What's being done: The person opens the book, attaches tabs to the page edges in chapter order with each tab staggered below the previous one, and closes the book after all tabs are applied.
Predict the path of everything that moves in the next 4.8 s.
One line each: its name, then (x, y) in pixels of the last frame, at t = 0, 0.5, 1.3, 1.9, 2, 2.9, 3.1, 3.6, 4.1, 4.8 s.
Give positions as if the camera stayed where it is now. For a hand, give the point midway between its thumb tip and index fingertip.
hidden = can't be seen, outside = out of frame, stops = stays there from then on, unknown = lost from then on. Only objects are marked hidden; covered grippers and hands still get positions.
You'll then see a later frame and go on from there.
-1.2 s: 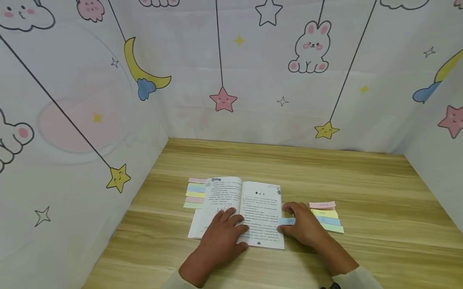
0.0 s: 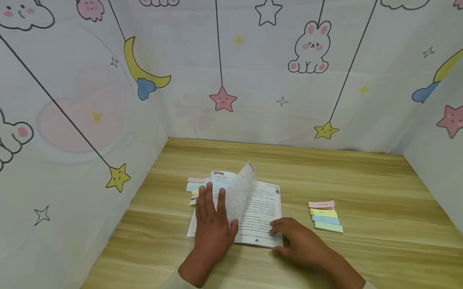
left hand: (227, 204) (235, 226) (242, 223) (221, 201) (220, 203) (243, 226) (236, 211) (227, 216) (246, 234) (225, 202)
right hand: (267, 240) (267, 240) (268, 223) (266, 240) (267, 239) (267, 224) (267, 223) (271, 235) (269, 229) (266, 239)

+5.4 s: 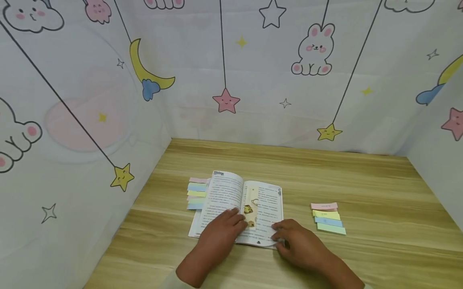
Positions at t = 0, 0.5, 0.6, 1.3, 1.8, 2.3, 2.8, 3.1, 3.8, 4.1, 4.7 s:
cream illustrated bookmark: (251, 206) (249, 205) (247, 205) (244, 201) (244, 199) hidden hidden hidden hidden hidden hidden
left hand: (235, 223) (249, 227) (248, 227) (244, 223) (243, 221) (227, 203) (234, 228) (241, 232) (233, 206) (227, 206) (243, 234)
right hand: (269, 241) (270, 242) (269, 242) (270, 240) (266, 225) (271, 235) (270, 235) (268, 232) (265, 240) (267, 241) (270, 237)

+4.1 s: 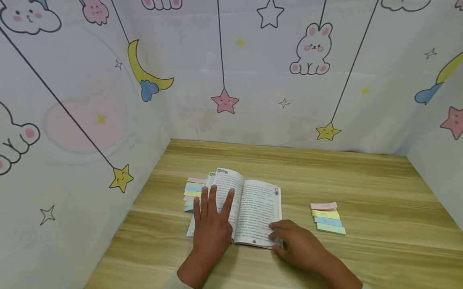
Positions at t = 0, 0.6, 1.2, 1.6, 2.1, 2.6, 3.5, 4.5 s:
left hand: (226, 207) (243, 234) (243, 222) (241, 218) (232, 218) (246, 234) (223, 206) (238, 212)
right hand: (267, 241) (269, 237) (268, 225) (267, 233) (271, 239) (270, 234) (267, 241) (267, 226)

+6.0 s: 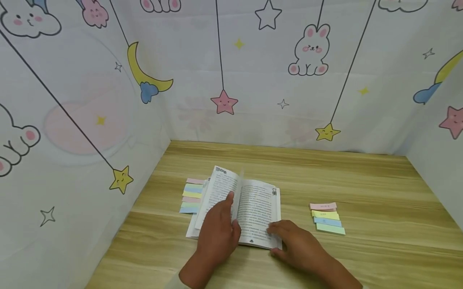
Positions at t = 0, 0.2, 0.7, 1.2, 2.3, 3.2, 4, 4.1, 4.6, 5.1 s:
yellow sticky tab: (325, 216) (325, 216) (325, 216) (325, 216) (319, 216) (320, 215) (297, 220) (290, 223) (280, 229) (280, 227)
left hand: (230, 206) (223, 205) (240, 231) (242, 233) unknown
right hand: (265, 238) (266, 241) (268, 242) (289, 218) (324, 211) (327, 210) (292, 218) (287, 219) (276, 224) (275, 223)

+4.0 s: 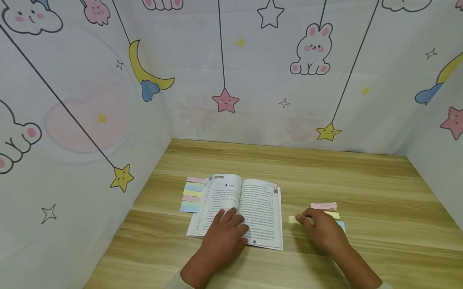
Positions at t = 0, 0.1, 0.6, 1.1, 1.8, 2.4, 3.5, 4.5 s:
yellow sticky tab: (297, 219) (291, 222) (281, 228) (280, 226) (282, 226) (282, 225) (284, 224) (192, 214)
right hand: (292, 217) (287, 218) (276, 223) (276, 222) (274, 223) (275, 223) (274, 220) (297, 208)

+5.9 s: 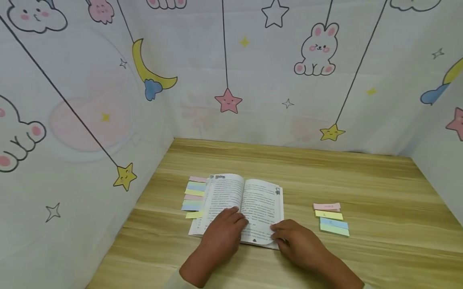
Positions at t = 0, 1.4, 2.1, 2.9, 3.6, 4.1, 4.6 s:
left hand: (240, 226) (232, 213) (247, 224) (239, 225) (237, 209) (228, 210) (248, 235)
right hand: (271, 238) (270, 238) (270, 225) (271, 238) (268, 233) (270, 240) (273, 236)

